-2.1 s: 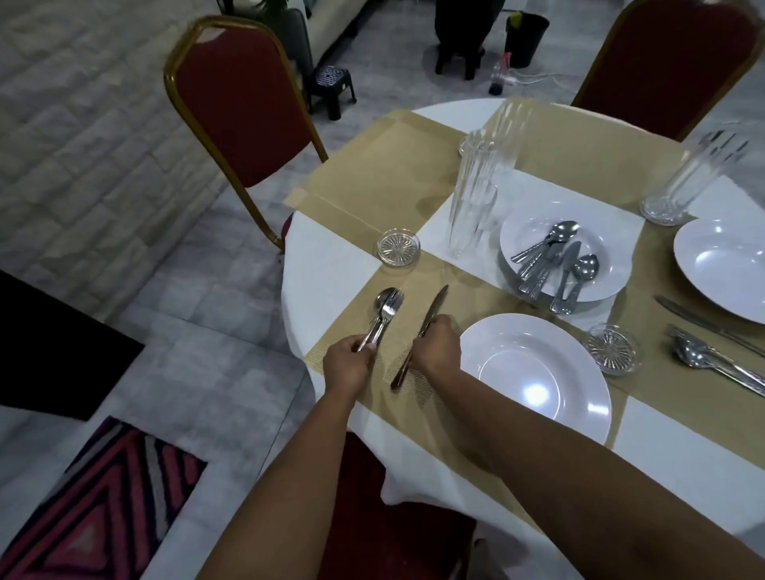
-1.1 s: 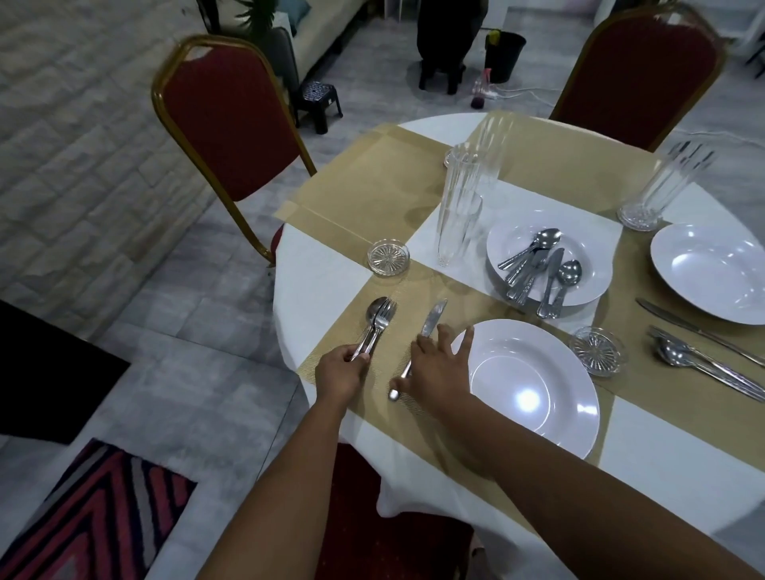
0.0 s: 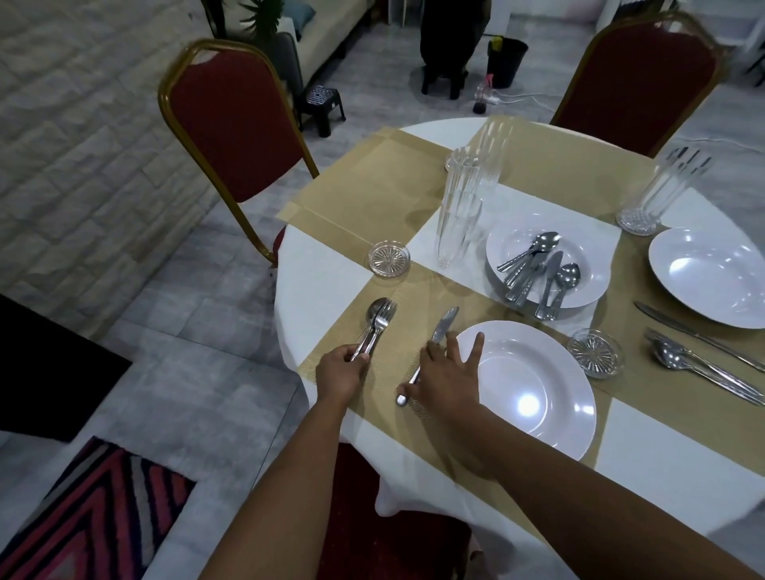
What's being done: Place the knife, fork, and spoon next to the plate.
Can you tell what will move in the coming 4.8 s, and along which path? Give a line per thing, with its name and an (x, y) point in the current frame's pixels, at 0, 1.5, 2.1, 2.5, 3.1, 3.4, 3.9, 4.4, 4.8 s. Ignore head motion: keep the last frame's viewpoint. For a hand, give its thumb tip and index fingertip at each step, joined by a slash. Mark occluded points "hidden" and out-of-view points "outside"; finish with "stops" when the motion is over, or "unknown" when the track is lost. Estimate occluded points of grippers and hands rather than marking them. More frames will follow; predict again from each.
silver fork: (375, 336) (393, 333) (396, 338) stops
silver spoon: (368, 334) (376, 321) (384, 323) (385, 325) stops
left hand: (365, 354)/(364, 347) (368, 335)/(379, 331) (375, 341)/(373, 338) (371, 350)/(371, 346) (371, 357)/(370, 348) stops
right hand: (395, 381)/(420, 344) (396, 338)/(389, 337) (399, 344)/(399, 344) (394, 344)/(394, 348) (395, 341)/(393, 352) (393, 340)/(391, 347) (391, 341)/(394, 352) stops

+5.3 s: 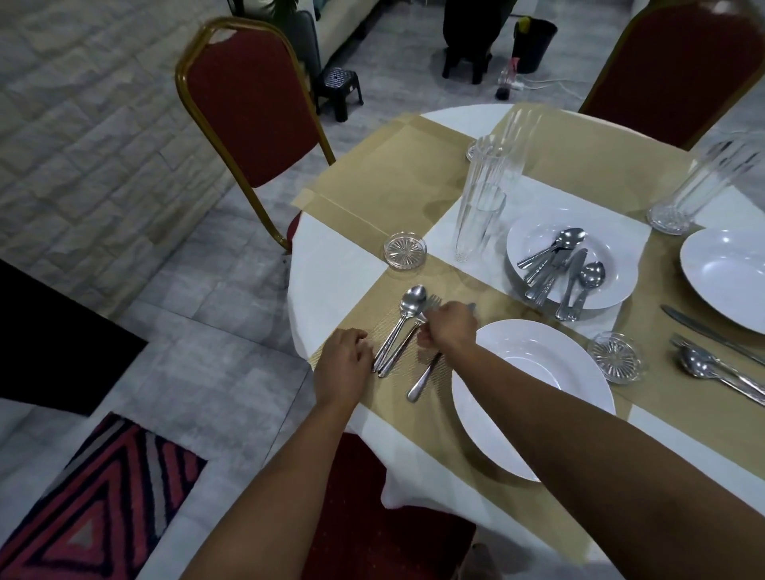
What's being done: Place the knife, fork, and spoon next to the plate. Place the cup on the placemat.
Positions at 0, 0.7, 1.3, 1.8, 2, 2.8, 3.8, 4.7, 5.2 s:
tall clear drinking glass: (478, 222) (480, 221) (501, 235) (622, 320) (663, 342) (686, 343) (659, 341) stops
left hand: (366, 342)/(365, 335) (360, 353)/(341, 329) (373, 365)/(350, 338) (456, 455)/(418, 419) (507, 486)/(456, 442) (545, 514)/(488, 494) (543, 512)/(488, 493) (545, 521)/(489, 478) outside
right hand: (425, 313)/(425, 323) (453, 236)/(493, 225) (481, 246)/(511, 240) (589, 341)/(625, 328) (636, 360)/(670, 345) (671, 357)/(695, 336) (644, 355)/(667, 333) (646, 467)/(647, 425) outside/(597, 552)

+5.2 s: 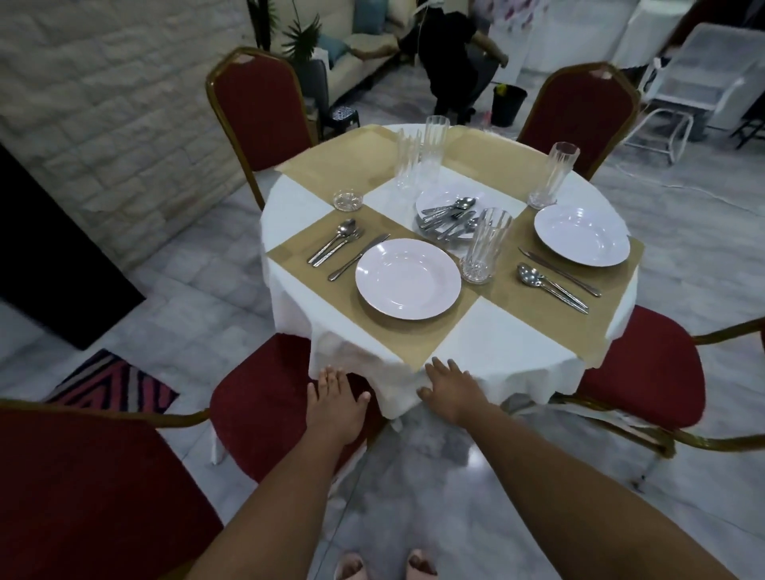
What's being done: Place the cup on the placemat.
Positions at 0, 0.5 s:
left hand: (364, 389)/(336, 367) (318, 497)/(279, 481)
right hand: (421, 385)/(428, 363) (353, 475)/(354, 438)

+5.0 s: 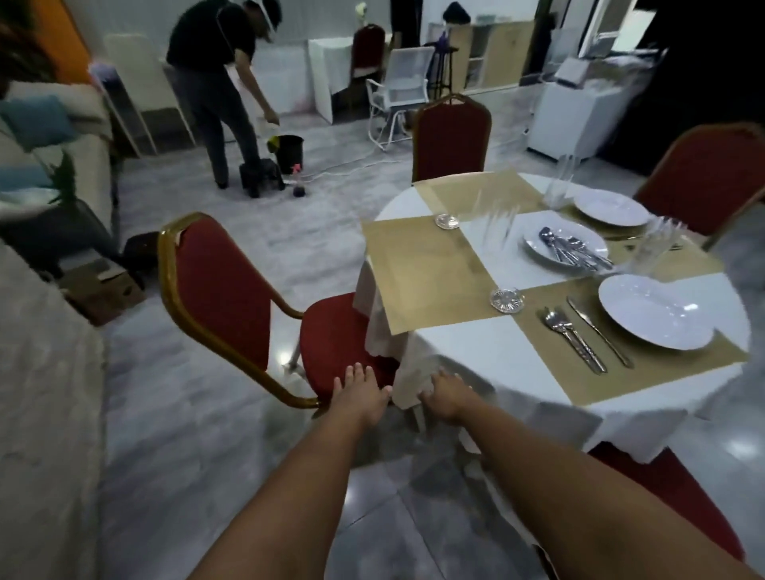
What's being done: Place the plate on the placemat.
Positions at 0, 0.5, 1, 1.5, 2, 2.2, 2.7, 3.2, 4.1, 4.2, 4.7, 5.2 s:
white deep plate: hidden hidden hidden hidden hidden (560, 238) (562, 240) (585, 219) (617, 174) (607, 181) (586, 212) (552, 236)
white deep plate: (564, 242) (564, 242) (564, 242) (564, 242) (564, 242) (564, 242) (560, 236) (558, 222) (550, 225) (549, 225) (538, 220) (538, 220)
left hand: (386, 382)/(365, 363) (420, 299)/(408, 283) (460, 271)/(455, 258) (533, 257)/(524, 246) (538, 249)/(523, 235) (538, 245)/(519, 232) (531, 242)/(522, 240) (527, 236)/(517, 234) (524, 240)/(513, 240) (526, 240)/(516, 240) (564, 215)/(542, 206) (544, 243)/(522, 230)
right hand: (421, 394)/(429, 377) (449, 310)/(469, 306) (495, 278)/(508, 284) (564, 253)/(572, 262) (587, 244)/(600, 250) (584, 248)/(601, 249) (604, 256)/(598, 257) (620, 228)/(620, 232) (658, 182)/(657, 185) (648, 188)/(646, 191) (639, 226)/(638, 221) (588, 260)/(626, 265)

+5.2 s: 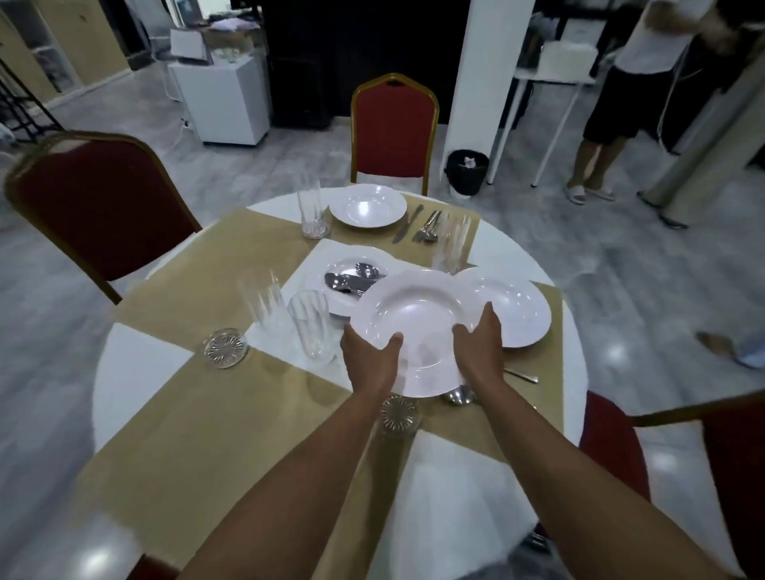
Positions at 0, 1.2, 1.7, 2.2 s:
white deep plate: (417, 332) (261, 474) (285, 482) (290, 485)
left hand: (400, 333)/(352, 321) (233, 456)/(210, 437) (246, 448)/(225, 431) (253, 458)/(226, 435)
right hand: (461, 325)/(490, 304) (305, 485)/(344, 449) (329, 499)/(368, 462) (331, 505)/(364, 462)

